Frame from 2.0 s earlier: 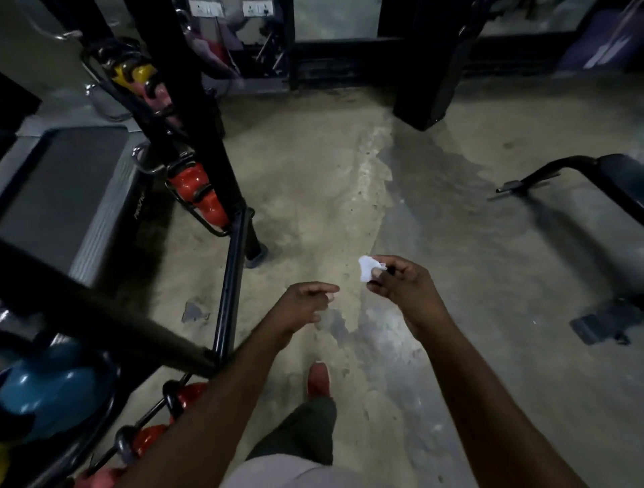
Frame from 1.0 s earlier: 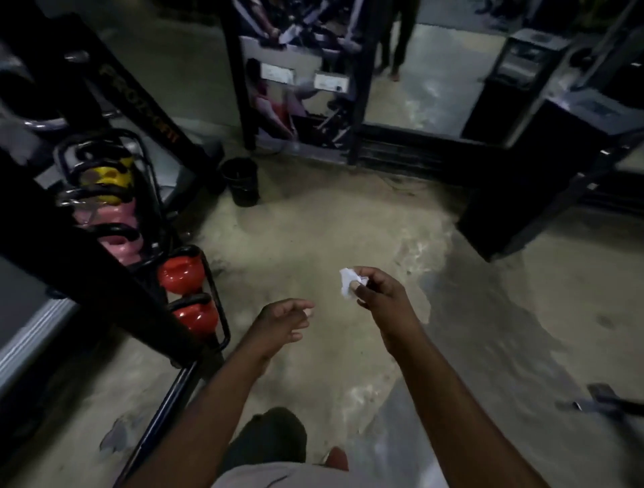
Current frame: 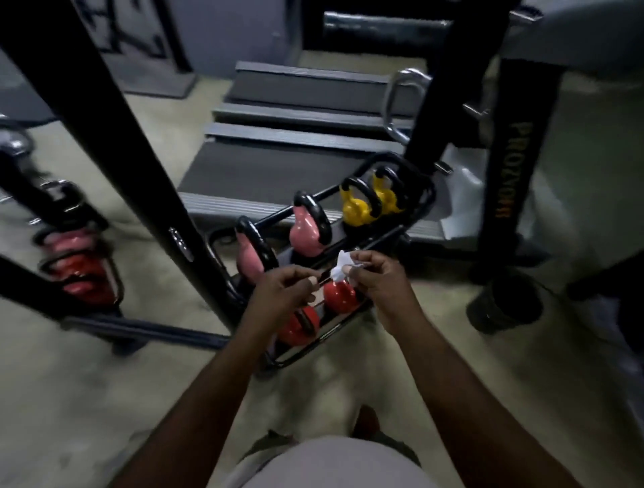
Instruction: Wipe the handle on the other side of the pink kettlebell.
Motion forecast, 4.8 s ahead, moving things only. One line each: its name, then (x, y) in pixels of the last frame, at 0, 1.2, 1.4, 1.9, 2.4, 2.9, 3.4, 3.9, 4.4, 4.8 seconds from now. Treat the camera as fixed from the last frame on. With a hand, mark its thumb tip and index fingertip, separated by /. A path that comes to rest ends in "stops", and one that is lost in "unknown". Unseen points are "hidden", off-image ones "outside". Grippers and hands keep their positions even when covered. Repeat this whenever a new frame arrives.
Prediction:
crumpled white wipe: (343, 267) (266, 279) (267, 275) (279, 264) (283, 234) (263, 235) (266, 232) (252, 236) (249, 216) (241, 219)
left hand: (310, 282)/(319, 279) (267, 236)/(251, 225) (267, 233)/(253, 215) (266, 240)/(247, 218) (257, 231)/(242, 209) (291, 297)/(284, 267) (283, 283)/(276, 254) (281, 276)/(277, 252) (278, 277)/(273, 245) (270, 274)/(266, 244)
right hand: (343, 270)/(345, 258) (276, 277)/(261, 272) (275, 278)/(261, 270) (285, 264)/(274, 260) (291, 233)/(281, 226) (277, 234)/(257, 233) (276, 237)/(263, 233) (269, 233)/(247, 241) (259, 216)/(242, 217) (243, 214)/(233, 222)

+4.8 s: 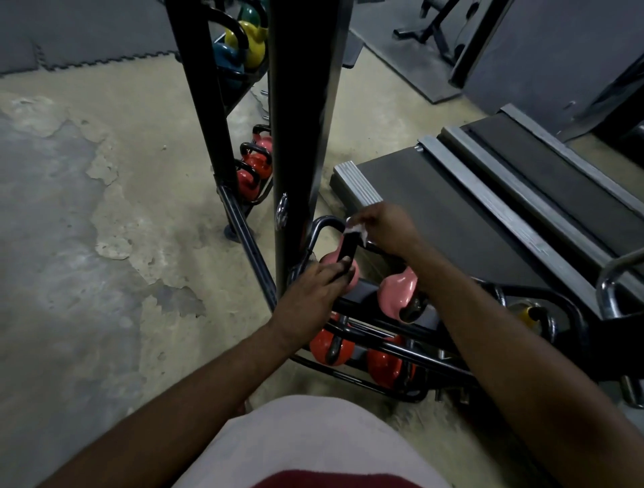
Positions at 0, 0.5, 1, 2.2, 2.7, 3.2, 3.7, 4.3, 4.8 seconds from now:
crumpled white wipe: (356, 229) (366, 231) hidden (363, 238) (345, 245) (371, 242) (367, 255) (342, 252) (368, 243)
left hand: (331, 293)/(352, 267) (326, 296)/(356, 267) (333, 300)/(358, 272) (333, 290)/(357, 269) (338, 301)/(357, 272) (331, 302)/(353, 278) (336, 312)/(351, 283) (342, 317)/(351, 299) (329, 328)/(351, 299)
right hand: (361, 228)/(348, 227) (376, 237)/(358, 230) (348, 233)/(344, 236) (365, 240)/(360, 239) (338, 245)/(351, 236) (369, 254)/(365, 245) (364, 261)/(360, 254) (339, 247)/(349, 244) (363, 254)/(363, 246)

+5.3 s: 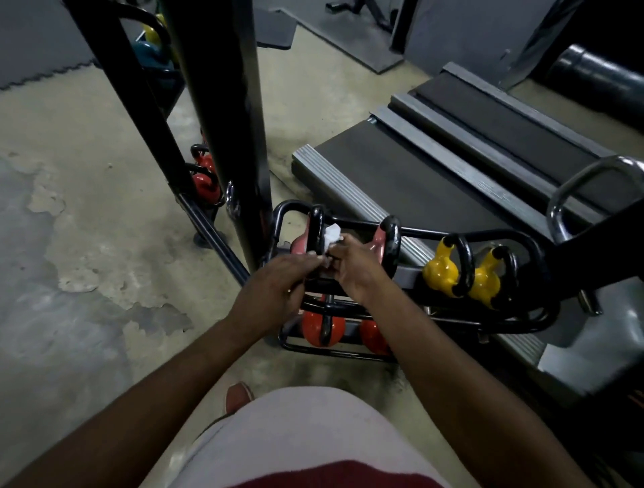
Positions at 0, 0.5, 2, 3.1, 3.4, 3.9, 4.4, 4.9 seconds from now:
crumpled white wipe: (332, 236) (325, 249) (304, 252) (306, 240) (325, 264) (298, 267) (340, 260) (314, 274)
left hand: (298, 283)/(319, 255) (324, 214)/(326, 204) (333, 212)/(323, 207) (324, 202)/(325, 197) (334, 216)/(324, 201) (329, 231)/(321, 216) (329, 230)/(321, 207) (328, 230)/(320, 208)
right hand: (330, 250)/(323, 239) (324, 254)/(323, 246) (306, 260)/(306, 251) (324, 240)/(313, 235) (328, 266)/(326, 262) (304, 275)/(303, 264) (347, 266)/(341, 256) (310, 273)/(317, 261)

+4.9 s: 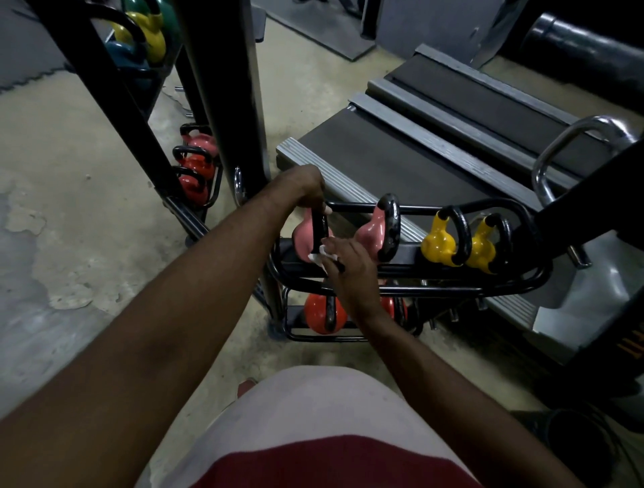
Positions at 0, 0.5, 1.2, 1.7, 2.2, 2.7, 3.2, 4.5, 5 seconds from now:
crumpled white wipe: (322, 256) (330, 236) (329, 250) (331, 249) (366, 255) (391, 242) hidden (405, 241) (389, 227)
left hand: (330, 212)/(319, 193) (332, 212)/(321, 194) (332, 212)/(319, 200) (328, 214)/(323, 196) (361, 209)/(340, 196) (406, 216)/(401, 197) (401, 214)/(401, 197) (384, 216)/(385, 201) (402, 258)/(385, 245)
right hand: (319, 255)/(323, 243) (322, 258)/(320, 245) (329, 250)/(329, 248) (330, 247)/(330, 242) (364, 265)/(363, 258) (388, 254)/(390, 242) (377, 242)/(383, 230) (407, 241)/(405, 230) (397, 221)/(384, 217)

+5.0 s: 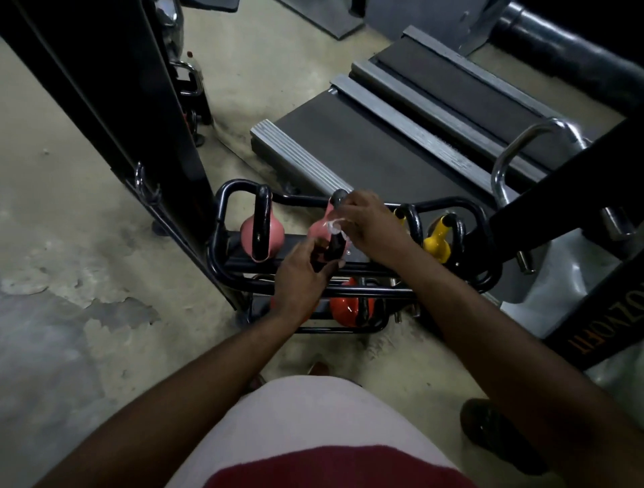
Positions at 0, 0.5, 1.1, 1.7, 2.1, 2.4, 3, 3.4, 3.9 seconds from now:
crumpled white wipe: (334, 227) (353, 225) (349, 200) (333, 191) (343, 193) (337, 197) (327, 193) (351, 198) (349, 210)
left hand: (344, 260)/(330, 246) (341, 258)/(330, 244) (345, 252)/(339, 228) (349, 248)/(346, 228) (349, 248)/(344, 225) (347, 258)/(345, 225) stops
right hand: (342, 221)/(329, 216) (352, 227)/(352, 223) (345, 200)/(345, 200) (335, 191)/(330, 194) (346, 202)/(340, 198) (342, 188)/(331, 196) (334, 191)/(325, 197) (350, 207)/(350, 200) (352, 221)/(351, 210)

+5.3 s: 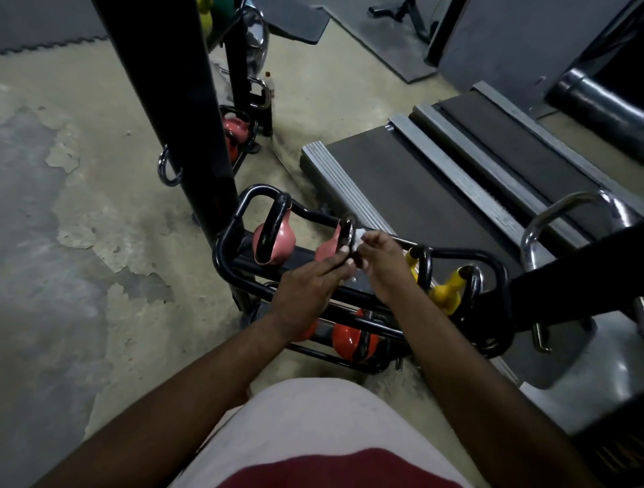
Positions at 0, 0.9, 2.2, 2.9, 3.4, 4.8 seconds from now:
crumpled white wipe: (358, 239) (365, 239) hidden (358, 251) (335, 256) (333, 261)
left hand: (339, 280)/(352, 264) (355, 216)/(360, 199) (358, 224)/(362, 220) (356, 221)/(362, 217) (359, 237)/(363, 221) (356, 240)/(359, 221)
right hand: (356, 249)/(360, 242) (362, 248)/(363, 236) (319, 257)/(323, 253) (351, 266)/(355, 253) (334, 263)/(338, 256) (346, 271)/(343, 264)

